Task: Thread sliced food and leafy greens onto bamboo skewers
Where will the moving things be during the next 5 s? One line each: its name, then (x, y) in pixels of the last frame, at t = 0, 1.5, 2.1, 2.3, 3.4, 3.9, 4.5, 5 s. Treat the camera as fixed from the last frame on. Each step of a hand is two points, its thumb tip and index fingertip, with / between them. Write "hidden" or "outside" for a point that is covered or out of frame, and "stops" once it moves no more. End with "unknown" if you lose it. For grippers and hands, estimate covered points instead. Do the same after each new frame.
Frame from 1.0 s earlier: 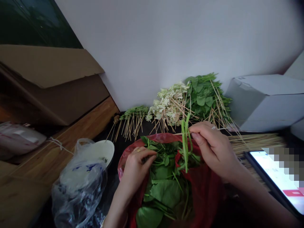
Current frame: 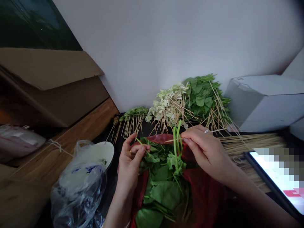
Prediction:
bamboo skewer threaded with leafy greens: (177, 144) (167, 151) (165, 153) (163, 153) (187, 147) (186, 147) (174, 149) (171, 149)
thin leafy green stem: (144, 148) (153, 158) (154, 160) (155, 158) hidden hidden hidden hidden
short leafy green sprig: hidden hidden hidden hidden hidden (171, 150) (157, 153) (158, 155)
left hand: (145, 146)/(139, 136) (153, 151)/(152, 151) (155, 153)/(154, 152) (157, 154)/(155, 153) (165, 154)/(170, 152) (167, 148)/(171, 150) (158, 147)/(156, 146) (158, 147)/(158, 144)
right hand: (187, 140)/(182, 143) (179, 148)/(169, 149) (176, 150)/(167, 152) (174, 152)/(165, 153) (196, 141)/(190, 146) (194, 142)/(187, 146) (184, 144)/(177, 148) (183, 146)/(174, 147)

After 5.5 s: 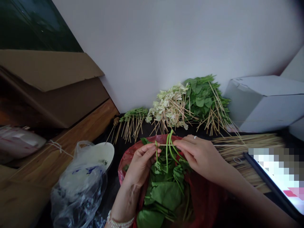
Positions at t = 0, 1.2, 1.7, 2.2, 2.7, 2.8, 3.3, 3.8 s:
bamboo skewer threaded with leafy greens: (171, 149) (167, 152) (185, 145) (180, 144) (171, 149) (170, 149) (168, 150) (167, 153)
thick green stem: hidden hidden hidden (161, 152) (157, 145) (157, 145) (156, 145) (160, 149)
left hand: (158, 147)/(158, 145) (162, 149)/(161, 154) (162, 157)/(165, 155) (159, 155)/(164, 154) (157, 148)/(156, 144) (157, 148)/(155, 145) (157, 149)/(155, 146) (158, 150)/(157, 147)
right hand: (183, 147)/(173, 148) (178, 150)/(169, 152) (192, 137)/(187, 141) (189, 139)/(185, 145) (183, 145)/(174, 147) (182, 145)/(174, 147) (182, 147)/(173, 147) (180, 149)/(170, 151)

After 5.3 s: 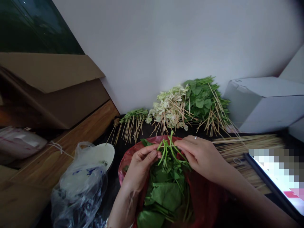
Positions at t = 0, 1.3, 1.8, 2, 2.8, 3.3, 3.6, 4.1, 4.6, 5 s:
bamboo skewer threaded with leafy greens: (170, 151) (165, 153) (175, 147) (185, 145) (179, 145) (178, 145) (178, 146) (167, 151) (166, 152) (165, 152)
long curved stem with a leaf: hidden hidden hidden hidden hidden (145, 191) (146, 176) (151, 164) stops
left hand: (159, 151)/(159, 146) (158, 149)/(157, 147) (147, 144)/(148, 139) (150, 151)/(152, 149) (139, 145)/(143, 153) (158, 166)/(156, 167) (154, 156)/(155, 156) (155, 148)/(154, 143) (157, 150)/(156, 147) (156, 150)/(156, 148)
right hand: (184, 147)/(174, 149) (180, 151)/(170, 152) (188, 143)/(180, 146) (195, 138)/(189, 141) (191, 139)/(185, 142) (190, 139)/(184, 143) (190, 140)/(184, 143) (182, 148)/(173, 150) stops

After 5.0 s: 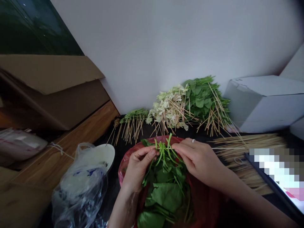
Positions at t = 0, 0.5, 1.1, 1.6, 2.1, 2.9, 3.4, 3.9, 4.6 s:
bamboo skewer threaded with leafy greens: (165, 153) (163, 154) (174, 155) (174, 155) (174, 154) (174, 154) (172, 154) (165, 153) (164, 153)
small loose green leaf: hidden hidden (145, 146) (133, 147) (132, 164) (132, 164) hidden hidden hidden
leafy green stalk: hidden hidden hidden hidden hidden hidden (149, 144) (155, 148) (156, 150)
left hand: (156, 151)/(156, 149) (159, 153)/(159, 152) (153, 154)/(158, 153) (141, 143)/(141, 145) (133, 142)/(136, 142) (157, 157)/(161, 158) (150, 147)/(151, 143) (156, 152)/(154, 148) (154, 151)/(152, 149)
right hand: (181, 149)/(172, 152) (179, 151)/(169, 153) (187, 149)/(183, 155) (187, 148)/(182, 154) (186, 147)/(182, 152) (186, 147)/(181, 153) (185, 147)/(180, 152) (181, 150)/(173, 153) (182, 153)/(172, 155)

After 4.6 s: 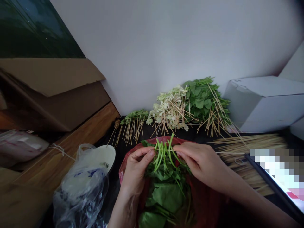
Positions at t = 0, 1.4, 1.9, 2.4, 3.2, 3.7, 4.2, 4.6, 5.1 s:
bamboo skewer threaded with leafy greens: (165, 154) (191, 147) (186, 149) (180, 150) (165, 152) (162, 154) (162, 154) (162, 156) (161, 156)
green stem with a broad leaf: hidden hidden hidden (147, 155) (154, 153) stops
left hand: (155, 151)/(153, 150) (155, 157)/(160, 155) (153, 154)/(156, 155) (143, 142)/(144, 139) (156, 151)/(154, 151) (151, 148)/(151, 146) (155, 151)/(153, 148) (155, 152)/(150, 147) (155, 150)/(155, 147)
right hand: (182, 153)/(172, 155) (200, 138)/(197, 143) (194, 140)/(192, 147) (192, 142)/(187, 148) (180, 150)/(170, 150) (178, 154)/(167, 155) (177, 152)/(169, 154) (175, 154)/(170, 158) (174, 154)/(169, 158)

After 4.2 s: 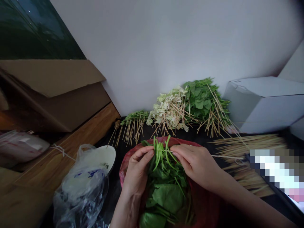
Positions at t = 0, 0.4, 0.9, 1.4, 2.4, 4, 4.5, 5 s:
bamboo skewer threaded with leafy greens: (162, 155) (162, 156) (161, 156) (162, 156) (157, 117) (201, 91) stops
left hand: (155, 152)/(153, 149) (155, 152)/(150, 148) (155, 151)/(155, 147) (160, 153)/(160, 153) (166, 167)/(166, 154) (165, 169)/(168, 163) stops
right hand: (177, 153)/(169, 154) (175, 154)/(171, 158) (174, 154)/(169, 158) (174, 157)/(168, 161) (194, 126)/(188, 128) unknown

